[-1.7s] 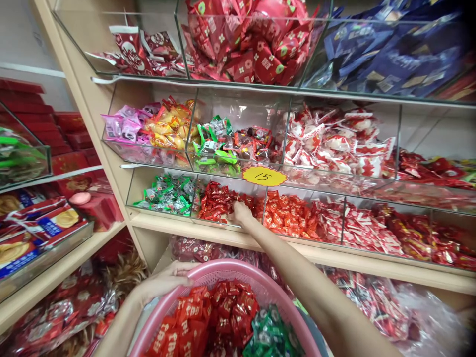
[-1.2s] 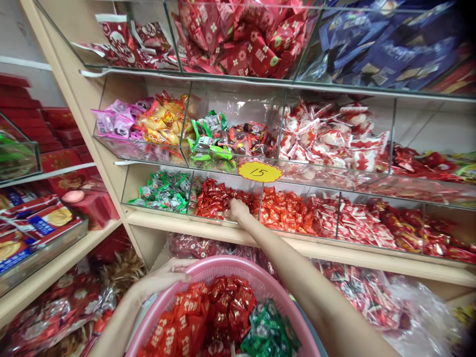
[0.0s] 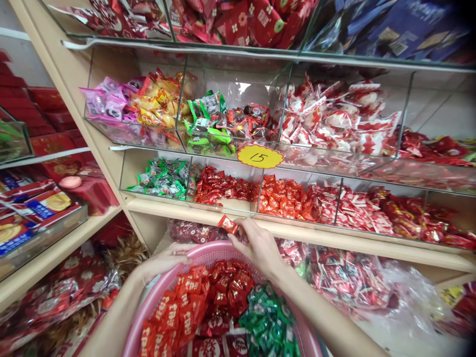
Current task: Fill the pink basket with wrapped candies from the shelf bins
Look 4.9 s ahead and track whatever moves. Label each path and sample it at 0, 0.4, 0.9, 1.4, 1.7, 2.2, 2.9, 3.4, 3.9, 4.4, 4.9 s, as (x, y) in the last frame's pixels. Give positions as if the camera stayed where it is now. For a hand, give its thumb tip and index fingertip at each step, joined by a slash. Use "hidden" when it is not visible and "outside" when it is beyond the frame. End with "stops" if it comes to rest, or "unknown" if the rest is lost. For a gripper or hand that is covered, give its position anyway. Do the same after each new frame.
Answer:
pink plastic basket: (222, 311) (221, 314) (220, 311) (223, 302) (220, 294) (221, 296) (225, 300) (222, 295) (226, 297) stops
red and gold wrapped candy: (228, 225) (228, 250) hidden hidden hidden hidden hidden hidden hidden hidden hidden
right hand: (233, 235)/(233, 223) (234, 259)/(232, 248) (224, 239)/(225, 228) (214, 181)/(213, 170) (199, 178)/(202, 164) (205, 184)/(207, 183) (216, 201)/(218, 199) (192, 197)/(198, 185) unknown

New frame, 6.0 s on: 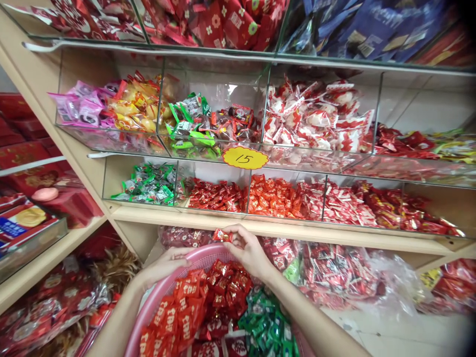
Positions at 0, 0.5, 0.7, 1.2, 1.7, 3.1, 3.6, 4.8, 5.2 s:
red and gold wrapped candy: (222, 236) (222, 242) (220, 260) hidden hidden hidden hidden hidden hidden
red and gold wrapped candy: hidden hidden hidden hidden (217, 198) (218, 237) (217, 243) hidden hidden
right hand: (226, 245)/(223, 234) (225, 251)/(221, 239) (223, 264)/(214, 256) (219, 245)/(213, 241) (220, 199)/(215, 197) (223, 242)/(226, 232) (221, 255)/(223, 243) (227, 250)/(222, 240) (233, 196)/(229, 194)

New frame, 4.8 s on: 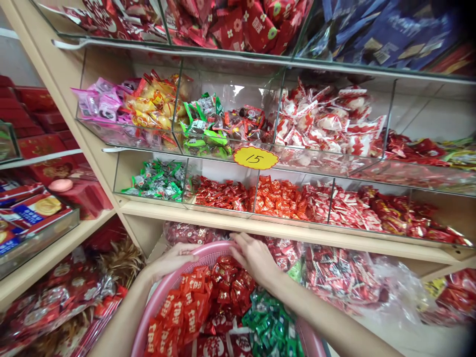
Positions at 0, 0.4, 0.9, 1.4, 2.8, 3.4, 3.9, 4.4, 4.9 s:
red and gold wrapped candy: hidden hidden (231, 196) (232, 196) (209, 252) (209, 249) (209, 250) (210, 255) (211, 254)
left hand: (200, 258)/(210, 246) (200, 258)/(210, 246) (201, 258)/(210, 248) (200, 258)/(209, 248) (207, 261)/(203, 269) (207, 260)/(207, 267) (206, 262)/(207, 268) (205, 252)/(213, 253) (206, 259)/(206, 269)
right hand: (233, 247)/(228, 237) (241, 194)/(235, 192) (236, 198)/(232, 197) (228, 199)/(230, 197) (210, 244)/(213, 246) (214, 240)/(216, 245) (221, 256)/(208, 242) (217, 258)/(214, 262) (215, 252)/(219, 259)

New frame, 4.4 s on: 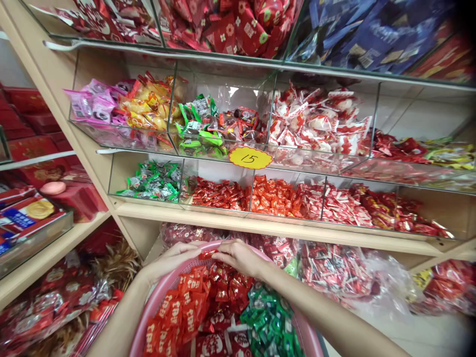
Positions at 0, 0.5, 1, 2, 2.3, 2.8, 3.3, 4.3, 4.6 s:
red and gold wrapped candy: (207, 255) (208, 254) (234, 256) hidden hidden hidden hidden hidden hidden
red and gold wrapped candy: hidden hidden hidden hidden (226, 195) (210, 234) (206, 251) (210, 253) (210, 253)
left hand: (202, 252)/(211, 253) (204, 259)/(204, 269) (202, 255)/(209, 255) (203, 255)/(209, 255) (202, 256)/(208, 255) (202, 254)/(209, 254) (203, 263)/(199, 271) (202, 267)/(208, 254) (202, 266)/(209, 253)
right hand: (214, 258)/(211, 262) (212, 251)/(217, 258) (236, 247)/(240, 255) (228, 193)/(230, 194) (228, 196)/(229, 196) (217, 228)/(221, 233) (211, 246)/(216, 252) (211, 258)/(210, 250) (211, 257)/(211, 249)

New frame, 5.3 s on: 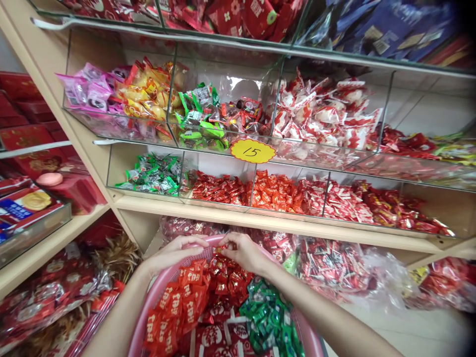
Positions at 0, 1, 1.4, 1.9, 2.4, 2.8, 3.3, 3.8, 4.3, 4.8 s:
red and gold wrapped candy: hidden hidden (222, 194) (225, 187) (206, 246) (209, 244) (208, 251) (209, 245) (219, 238) (221, 249)
right hand: (222, 250)/(220, 249) (218, 196)/(220, 193) (222, 198)/(220, 190) (221, 193)/(220, 184) (207, 243)/(207, 243) (212, 234)/(206, 247) (207, 247)/(210, 250) (211, 237)/(215, 244) (221, 231)/(223, 238) (224, 241)/(223, 241)

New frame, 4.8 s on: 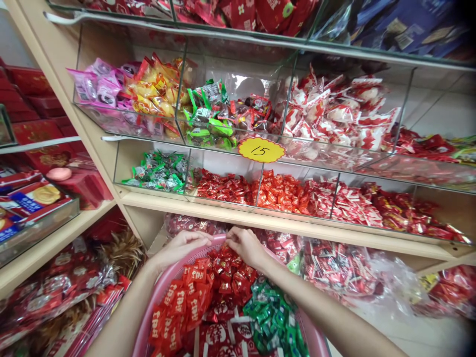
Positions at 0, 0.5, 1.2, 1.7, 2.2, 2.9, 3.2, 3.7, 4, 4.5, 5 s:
red and gold wrapped candy: hidden hidden (224, 189) (209, 243) (211, 246) (210, 255) (213, 257) (220, 268) hidden hidden hidden
left hand: (209, 242)/(216, 241) (209, 241)/(215, 243) (208, 242)/(214, 243) (204, 231)/(214, 242) (207, 243)/(214, 241) stops
right hand: (229, 240)/(227, 240) (232, 193)/(228, 194) (228, 190)/(225, 193) (221, 247)/(216, 249) (218, 241)/(217, 244) (213, 260)/(215, 255) (218, 265)/(220, 258) (226, 274)/(225, 272) (227, 278)/(225, 271) (234, 192)/(229, 192) (237, 186)/(231, 188)

